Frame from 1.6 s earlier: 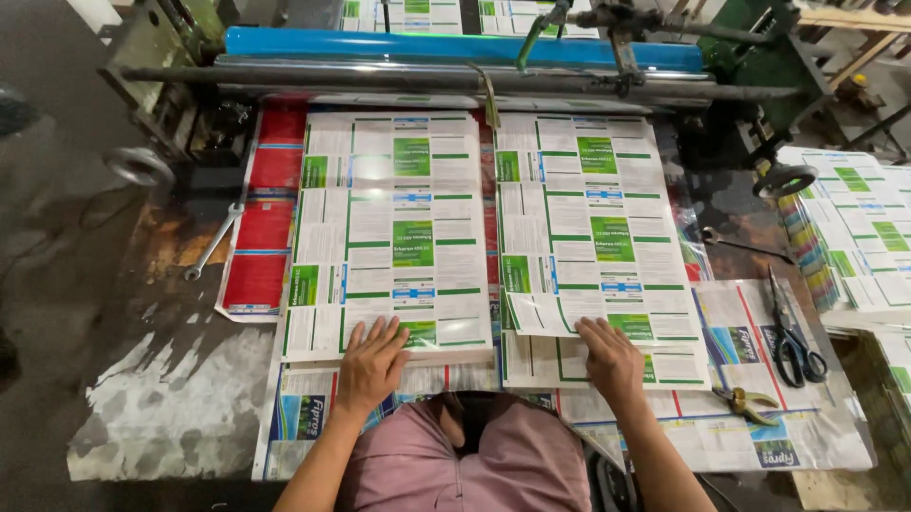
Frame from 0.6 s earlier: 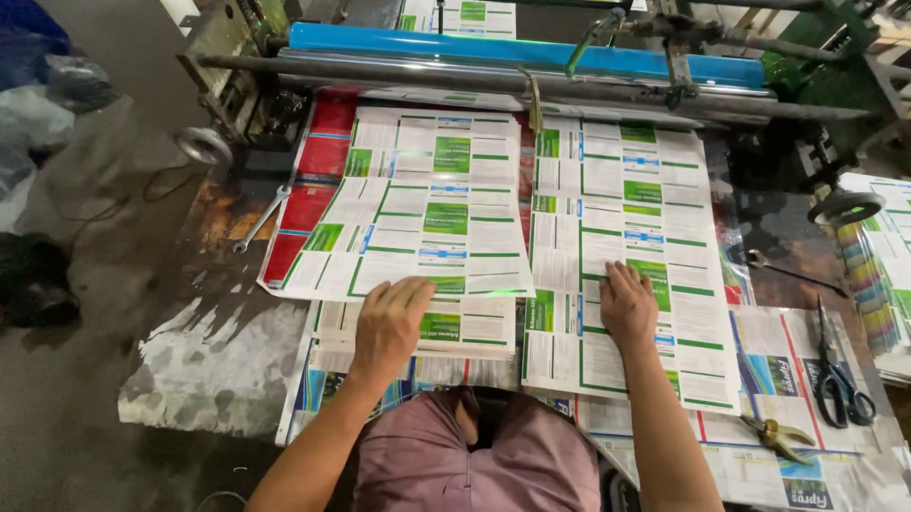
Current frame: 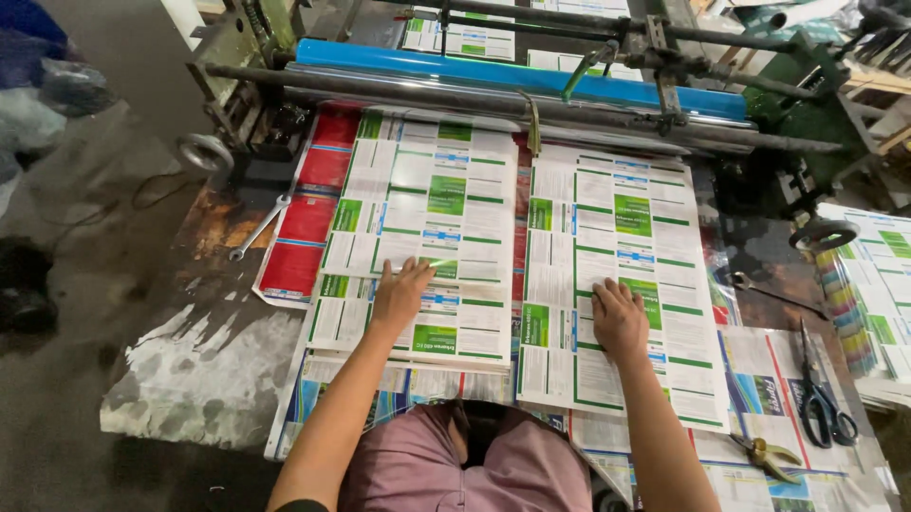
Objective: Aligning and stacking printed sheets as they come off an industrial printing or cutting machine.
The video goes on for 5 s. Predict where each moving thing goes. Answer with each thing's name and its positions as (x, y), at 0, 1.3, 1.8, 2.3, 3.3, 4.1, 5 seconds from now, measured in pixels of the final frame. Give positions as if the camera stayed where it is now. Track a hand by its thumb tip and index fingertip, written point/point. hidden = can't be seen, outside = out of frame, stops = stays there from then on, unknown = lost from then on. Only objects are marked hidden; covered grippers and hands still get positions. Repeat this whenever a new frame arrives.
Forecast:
green and white printed sheet: (615, 277) (621, 275) (620, 236) (612, 197) hidden hidden hidden
green and white printed sheet: (420, 321) (420, 321) (420, 321) (431, 226) (430, 192) (440, 158) hidden
green and white printed sheet: hidden hidden (630, 333) (630, 333) (630, 333) (634, 325) (644, 233)
left hand: (419, 284)/(435, 271) (428, 345)/(427, 338) (432, 346)/(428, 338) (416, 324)/(416, 326) (418, 269)/(430, 260) (427, 359)/(424, 326) (427, 354)/(427, 329)
right hand: (593, 297)/(594, 283) (621, 410)/(591, 384) (607, 333)/(588, 316) (603, 304)/(599, 278) (603, 304)/(598, 291) (581, 491)/(569, 421) (613, 344)/(595, 326)

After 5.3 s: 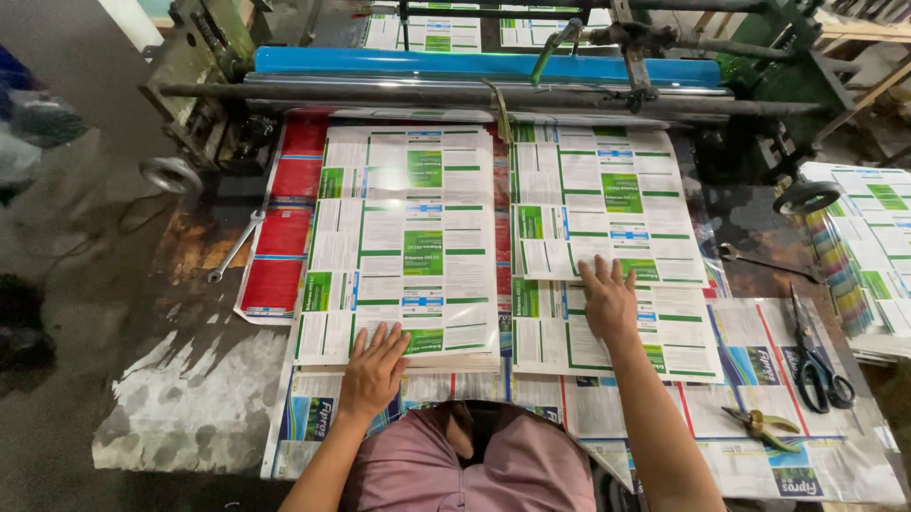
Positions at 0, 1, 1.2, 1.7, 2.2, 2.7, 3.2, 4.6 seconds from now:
green and white printed sheet: (403, 239) (403, 205) (403, 188) (408, 155) hidden hidden hidden hidden
green and white printed sheet: (609, 330) (609, 330) (609, 330) (609, 330) (609, 330) (583, 263) (601, 264) (590, 158)
green and white printed sheet: hidden (370, 261) (370, 261) (370, 261) (370, 261) (370, 261) (370, 261) (400, 219)
left hand: (411, 358)/(410, 335) (396, 295)/(407, 291) (404, 270)/(410, 258) (427, 364)/(417, 321) (422, 362)/(414, 325) (420, 359)/(414, 326) (421, 358)/(417, 331) (403, 327)/(413, 319)
right hand: (594, 289)/(582, 265) (600, 283)/(599, 270) (598, 285)/(597, 276) (567, 416)/(582, 358) (596, 383)/(586, 359) (594, 380)/(590, 360) (621, 359)/(612, 361) (600, 283)/(598, 267)

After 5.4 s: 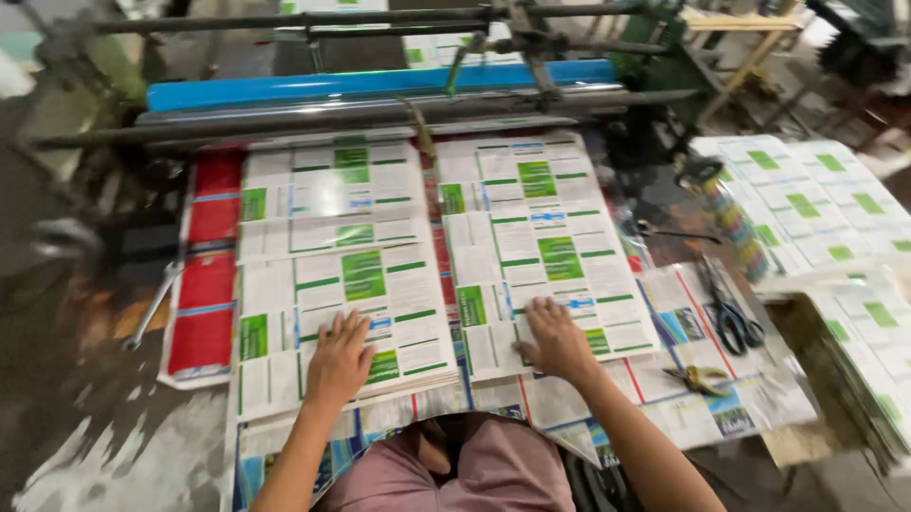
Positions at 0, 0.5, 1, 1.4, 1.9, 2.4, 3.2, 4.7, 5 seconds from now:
green and white printed sheet: (538, 249) (538, 249) (540, 245) (525, 218) (521, 205) (506, 164) hidden hidden hidden
green and white printed sheet: (346, 324) (346, 324) (346, 324) (346, 324) (346, 324) (356, 264) (293, 239) hidden hidden
green and white printed sheet: hidden hidden hidden (560, 334) (560, 334) (560, 334) (560, 334) (518, 240) (518, 213)
left hand: (373, 348)/(368, 320) (373, 386)/(365, 347) (370, 376)/(366, 359) (370, 374)/(367, 363) (371, 385)/(367, 372) (336, 354)/(336, 349) (338, 318)/(348, 310) (354, 375)/(350, 362) (355, 376)/(351, 371)
right hand: (517, 345)/(526, 305) (534, 377)/(530, 360) (545, 362)/(536, 359) (547, 319)/(524, 309) (530, 288)/(513, 269) (528, 273)/(520, 257) (519, 272)/(514, 262) (538, 336)/(517, 328) (527, 301)/(507, 291)

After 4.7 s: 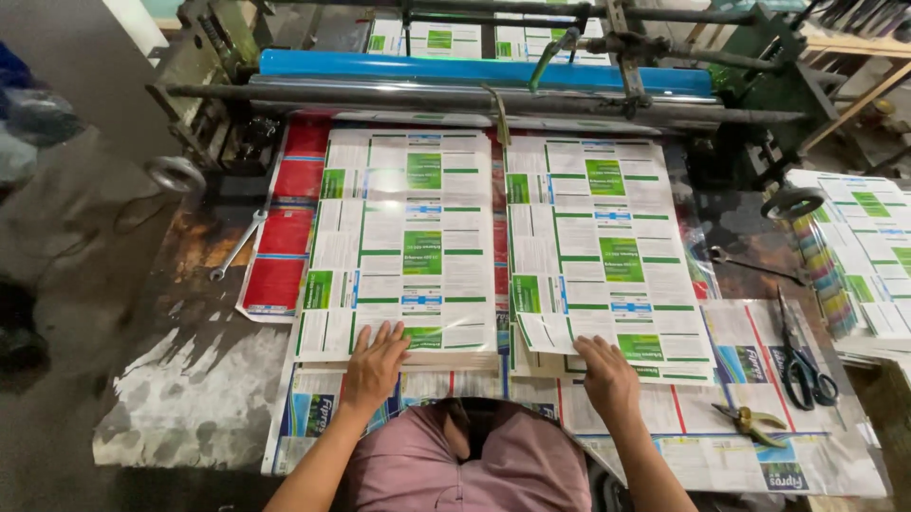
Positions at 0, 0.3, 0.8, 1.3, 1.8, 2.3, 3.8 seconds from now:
green and white printed sheet: (601, 250) (608, 223) (587, 171) (587, 171) hidden hidden hidden
green and white printed sheet: (401, 239) (401, 239) (404, 247) (394, 238) (401, 199) (410, 163) hidden
green and white printed sheet: hidden (597, 266) (597, 266) (597, 266) (597, 266) (597, 266) (633, 246)
left hand: (410, 353)/(409, 340) (410, 354)/(408, 348) (407, 350)/(404, 342) (392, 341)/(403, 335) (401, 277)/(408, 266) (418, 367)/(411, 329) (416, 358)/(418, 346)
right hand: (595, 356)/(574, 344) (588, 319)/(570, 305) (586, 278)/(585, 263) (582, 285)/(579, 277) (579, 282)/(580, 276) (566, 389)/(573, 350) (619, 371)/(593, 349)

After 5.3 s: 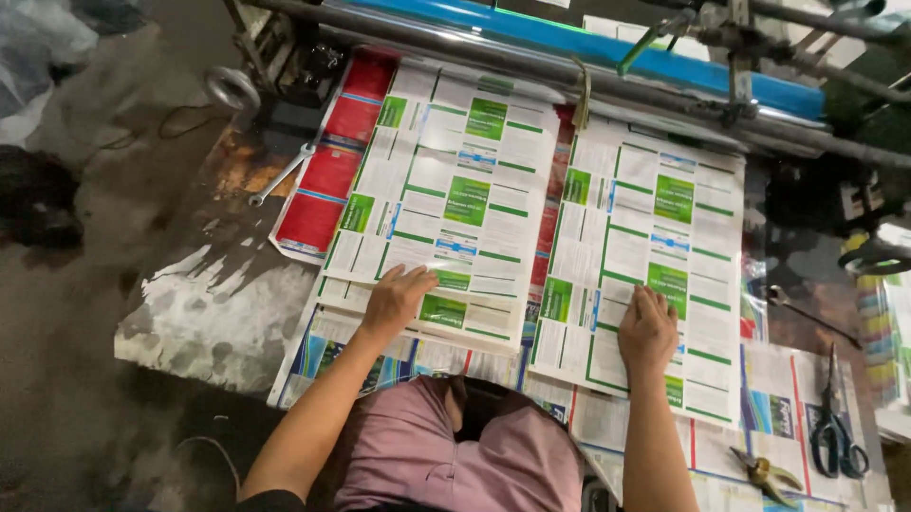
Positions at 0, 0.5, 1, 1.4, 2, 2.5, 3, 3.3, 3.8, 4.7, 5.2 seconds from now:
green and white printed sheet: (444, 185) (456, 162) (500, 117) hidden hidden hidden hidden hidden hidden hidden hidden
green and white printed sheet: (648, 267) (648, 267) (648, 267) (669, 261) (663, 234) (661, 191) (677, 163) hidden hidden hidden hidden
green and white printed sheet: (427, 310) (427, 310) (427, 310) (427, 310) (427, 310) (427, 310) (477, 204) (459, 192) (467, 159) (486, 82) hidden
green and white printed sheet: hidden hidden hidden (701, 362) (701, 362) (701, 362) (701, 362) (701, 362) (701, 362) (698, 249) (687, 241)
left hand: (428, 286)/(437, 283) (437, 252)/(448, 233) (435, 330)/(441, 299) (437, 322)/(443, 300) (439, 322)/(444, 303) (427, 321)/(434, 307) (428, 299)/(441, 294) (422, 304)/(436, 302) (444, 245)/(456, 236) (440, 322)/(442, 291) (443, 326)/(446, 299)
right hand: (633, 299)/(633, 286) (628, 306)/(630, 296) (589, 398)/(607, 355) (651, 370)/(642, 366) (622, 340)/(614, 325) (644, 284)/(642, 254) (638, 287)/(639, 270) (629, 283)/(632, 269) (629, 281)/(629, 269) (645, 355)/(632, 344) (607, 350)/(600, 334)

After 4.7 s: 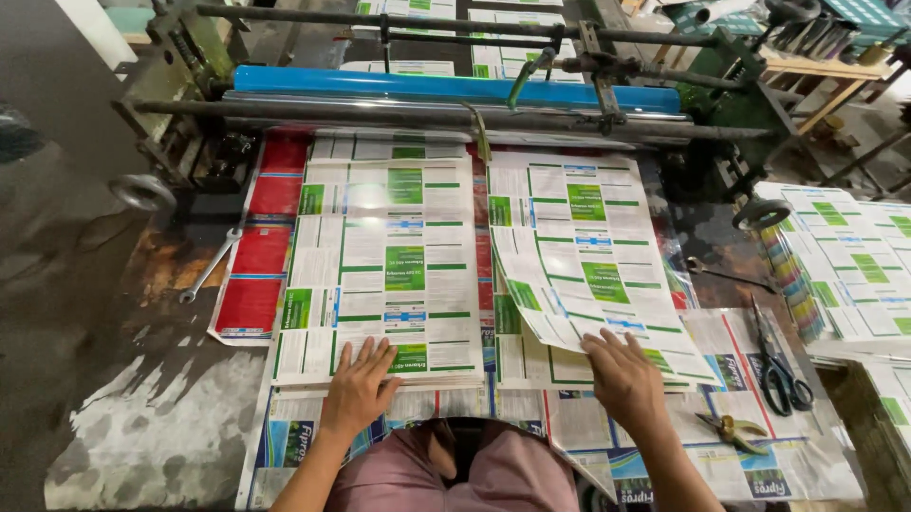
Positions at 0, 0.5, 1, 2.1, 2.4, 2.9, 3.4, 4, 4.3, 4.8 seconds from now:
green and white printed sheet: (587, 259) (586, 250) (598, 207) hidden hidden hidden hidden hidden hidden hidden
green and white printed sheet: (382, 267) (382, 267) (382, 267) (381, 237) (380, 214) (408, 164) (408, 164) hidden hidden hidden
green and white printed sheet: hidden (583, 269) (583, 269) (583, 269) (583, 269) (583, 269) (583, 269) (599, 271) (588, 265) (574, 229)
green and white printed sheet: hidden hidden hidden (390, 319) (390, 319) (390, 319) (390, 319) (389, 263) (390, 256) (387, 268)
left hand: (401, 379)/(395, 348) (405, 383)/(401, 355) (394, 376)/(395, 351) (375, 348)/(385, 342) (381, 302)/(391, 292) (404, 380)/(395, 337) (396, 379)/(387, 342) (382, 367)/(384, 368) (391, 371)/(385, 368) (391, 382)/(385, 375)
right hand: (595, 357)/(581, 350) (564, 362)/(554, 348) (558, 290)/(548, 268) (553, 291)/(551, 280) (556, 292)/(554, 282) (539, 384)/(555, 341) (550, 395)/(553, 363) (597, 375)/(577, 358) (579, 380)/(561, 368) (553, 308)/(550, 300)

